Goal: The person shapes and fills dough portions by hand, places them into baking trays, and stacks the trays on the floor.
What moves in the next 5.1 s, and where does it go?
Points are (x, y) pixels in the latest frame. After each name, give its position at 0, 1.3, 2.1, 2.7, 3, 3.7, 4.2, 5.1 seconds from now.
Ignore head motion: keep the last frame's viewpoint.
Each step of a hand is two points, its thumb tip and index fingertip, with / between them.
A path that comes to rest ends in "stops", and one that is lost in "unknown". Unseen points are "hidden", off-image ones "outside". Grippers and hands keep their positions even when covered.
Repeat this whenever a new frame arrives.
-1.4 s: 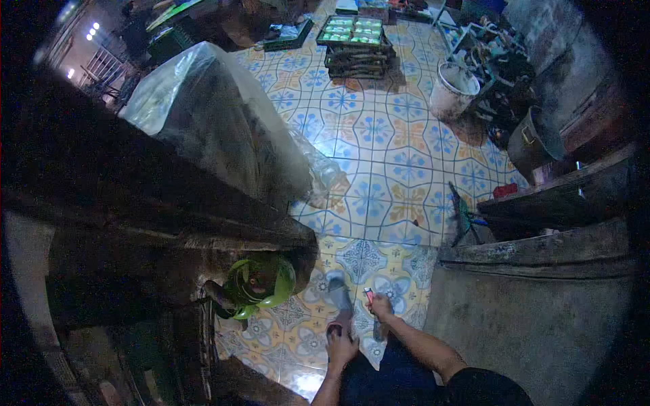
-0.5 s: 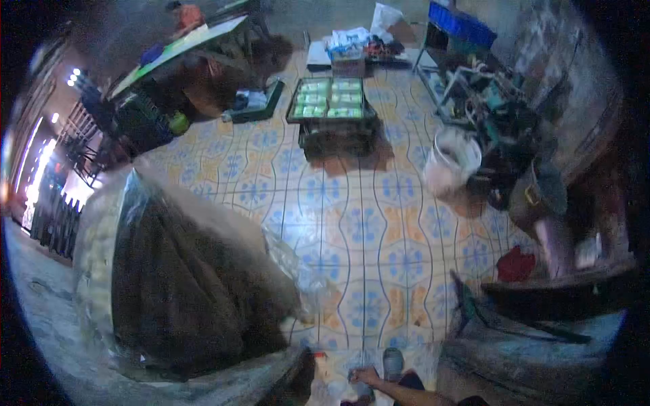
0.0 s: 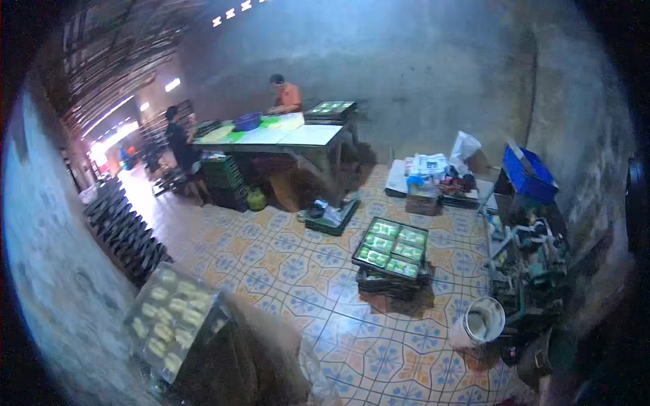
left hand: (319, 392)/(312, 390) (252, 215)/(247, 219) (271, 138)/(270, 138) (275, 135)/(274, 136) (276, 129)/(276, 129) (282, 120)/(286, 122) (285, 133)/(287, 133) (285, 123)/(288, 126)
right hand: (389, 353)/(389, 354) (288, 189)/(288, 191) (303, 130)/(305, 130) (336, 114)/(343, 116) (325, 106)/(328, 110) (283, 113)/(286, 116) (324, 113)/(326, 117) (315, 117)/(314, 118)

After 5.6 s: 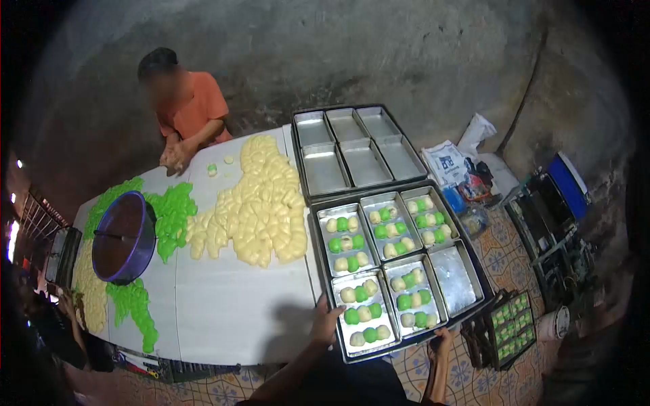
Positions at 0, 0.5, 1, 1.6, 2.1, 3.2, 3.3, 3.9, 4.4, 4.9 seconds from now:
dark baking tray holding six tins of dough balls: (396, 266) (387, 267) (376, 271) stops
cream dough portion: hidden hidden hidden hidden hidden (213, 336) (216, 349) (237, 322) stops
cream dough portion: hidden hidden hidden hidden hidden hidden hidden (200, 326) (237, 300) (238, 301)
cream dough portion: hidden hidden hidden hidden hidden (185, 301) (180, 302) (175, 332) (169, 317) (167, 309)
left hand: (344, 306)/(340, 290) (314, 314)/(311, 295) (182, 336)/(178, 329) (170, 338)/(166, 333) (174, 336)/(169, 332) (187, 304)/(190, 305) (180, 303)/(182, 306) (175, 324)/(175, 336) (161, 318)/(169, 317) (167, 316)/(169, 306)
right hand: (441, 325)/(438, 325) (435, 325)/(439, 321) (223, 299)/(220, 292) (181, 275)/(181, 272) (185, 260)/(187, 254) (193, 333)/(198, 327) (193, 345)/(198, 340) (180, 327)/(180, 322) (218, 303)/(228, 287) (163, 307)/(164, 300)

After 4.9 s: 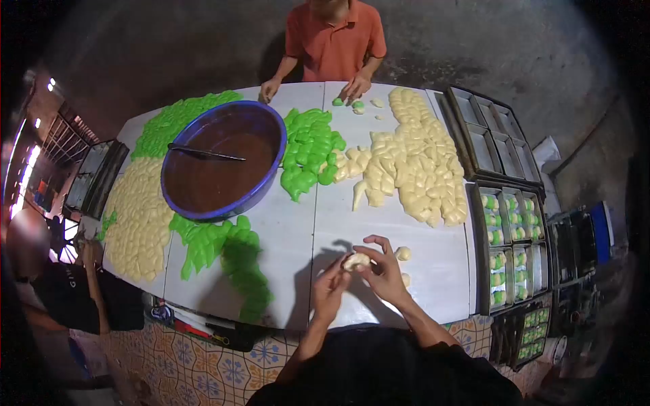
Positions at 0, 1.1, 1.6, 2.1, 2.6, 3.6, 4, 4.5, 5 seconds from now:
cream dough portion: (355, 262) (259, 174) (341, 246) (363, 294) (344, 280) stops
green dough portion: hidden hidden hidden hidden hidden (265, 322) (319, 292) (312, 289) (343, 277)
elongated green dough portion: hidden hidden hidden hidden hidden (364, 287) (361, 241) stops
left hand: (347, 272)/(345, 257) (249, 142)/(263, 170) (342, 252)/(340, 239) (361, 285)/(358, 286) (282, 318)/(269, 310) (254, 325)/(255, 309) (329, 300)/(319, 274) (300, 284)/(304, 267) (345, 279)/(343, 272)
right hand: (363, 261)/(357, 250) (349, 235)/(351, 210) (354, 263)/(352, 245) (364, 291)/(362, 279) (340, 291)/(338, 268) (375, 297)/(373, 287) (360, 267)/(358, 247) (387, 255)/(392, 230) (345, 276)/(339, 262)

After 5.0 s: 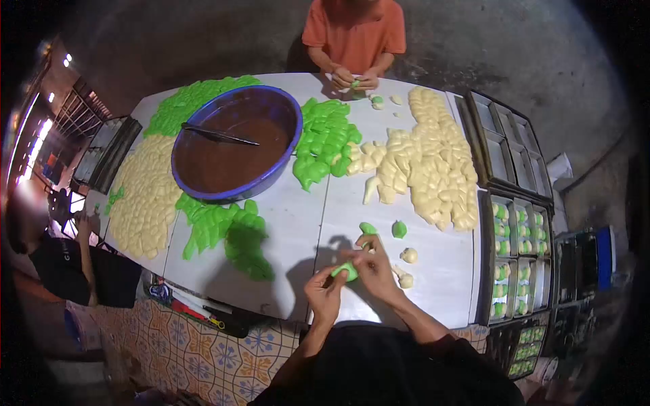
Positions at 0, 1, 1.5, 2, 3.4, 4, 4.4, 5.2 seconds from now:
cream dough portion: (409, 255) (409, 255) (409, 255) (409, 255) (353, 273) (262, 158) (290, 177) (352, 276)
green dough portion: (345, 271) (279, 146) (348, 252) (351, 298) hidden (345, 262) stops
left hand: (347, 273)/(345, 266) (274, 128)/(283, 148) (349, 260)/(348, 246) (352, 293)/(347, 282) (348, 277)/(349, 271) (260, 130)/(263, 146) (274, 151)/(290, 166) (351, 272)/(345, 267)
right hand: (347, 270)/(343, 255) (360, 214)/(350, 203) (356, 266)/(353, 248) (356, 289)/(354, 273) (359, 261)/(349, 248) (354, 251)/(360, 207) (343, 226)/(345, 205) (353, 277)/(349, 265)

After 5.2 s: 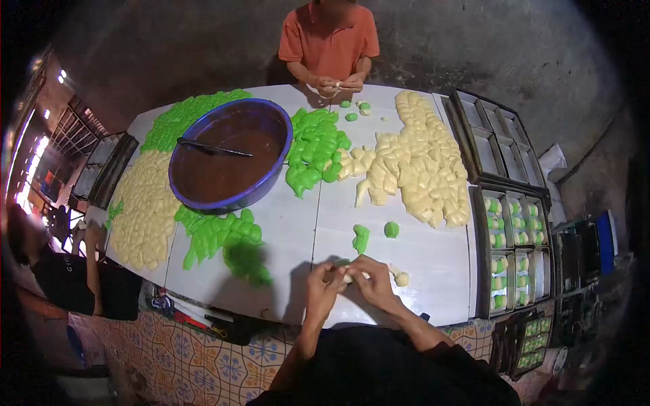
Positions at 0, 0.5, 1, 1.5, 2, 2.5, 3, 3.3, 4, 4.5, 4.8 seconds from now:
cream dough portion: (401, 278) (401, 278) (400, 279) (400, 281) (399, 282) (422, 294) (432, 304) (431, 303) (435, 311) (427, 316) (447, 303)
cream dough portion: (347, 276) (335, 251) (337, 258) (435, 263) (503, 262) (544, 258) (544, 258) (544, 258) (544, 258) (544, 258) hidden
cream dough portion: (344, 275) (344, 275) (343, 277) (456, 296) (506, 275) (536, 259) (536, 259) (536, 259) (536, 259) (536, 259) hidden
green dough portion: (343, 263) (341, 266) (339, 268) (459, 288) (543, 258) stops
left hand: (345, 271)/(339, 267) (307, 277)/(302, 266) (312, 285)/(309, 277) (363, 280)/(354, 267) (402, 280)/(394, 272) (413, 278)/(424, 285) (431, 290)/(433, 297) (421, 287)/(437, 291) (430, 294)/(441, 304) (421, 301)/(431, 306) (442, 293)/(448, 279)
right hand: (347, 275)/(342, 264) (337, 264)/(326, 249) (339, 282)/(327, 259) (457, 297)/(467, 273) (542, 258)/(556, 251) (517, 298)/(518, 291) (527, 282)/(528, 273) (516, 268)/(519, 257) (522, 300)/(522, 291) (518, 305)/(517, 299) (510, 300)/(511, 287)

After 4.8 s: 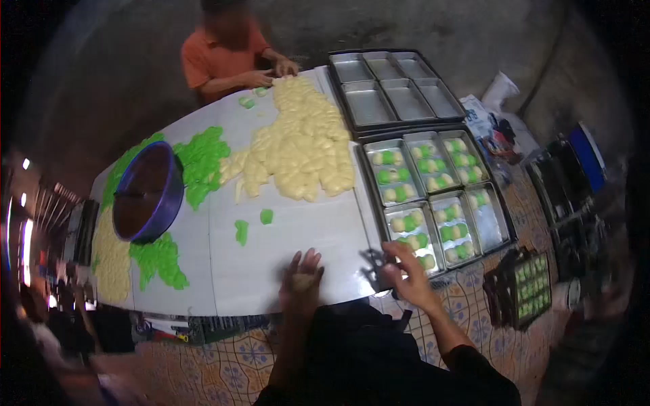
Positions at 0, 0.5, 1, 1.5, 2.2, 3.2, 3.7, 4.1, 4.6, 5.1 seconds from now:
cream dough portion: (302, 281) (256, 275) (179, 211) (198, 231) (226, 257) (238, 264) (236, 265) (236, 265) (236, 265) hidden
green dough portion: (266, 216) (266, 216) (266, 216) (266, 216) (266, 216) (264, 214) (223, 251) (189, 213) (202, 228) (215, 242)
left hand: (290, 271)/(303, 254) (249, 278)/(249, 272) (135, 224)/(167, 208) (153, 184)/(165, 197) (210, 257)/(215, 250) (224, 270)/(221, 256) (200, 254)/(200, 251) (137, 227)/(167, 207) (156, 191)/(164, 204) (193, 246)/(199, 238)
right hand: (389, 268)/(386, 250) (245, 271)/(239, 265) (198, 253)/(216, 218) (197, 237)/(209, 217) (214, 256)/(209, 247) (240, 226)/(235, 214) (189, 240)/(192, 239) (186, 233)/(196, 218) (198, 227)/(208, 210) (205, 255)/(197, 242)

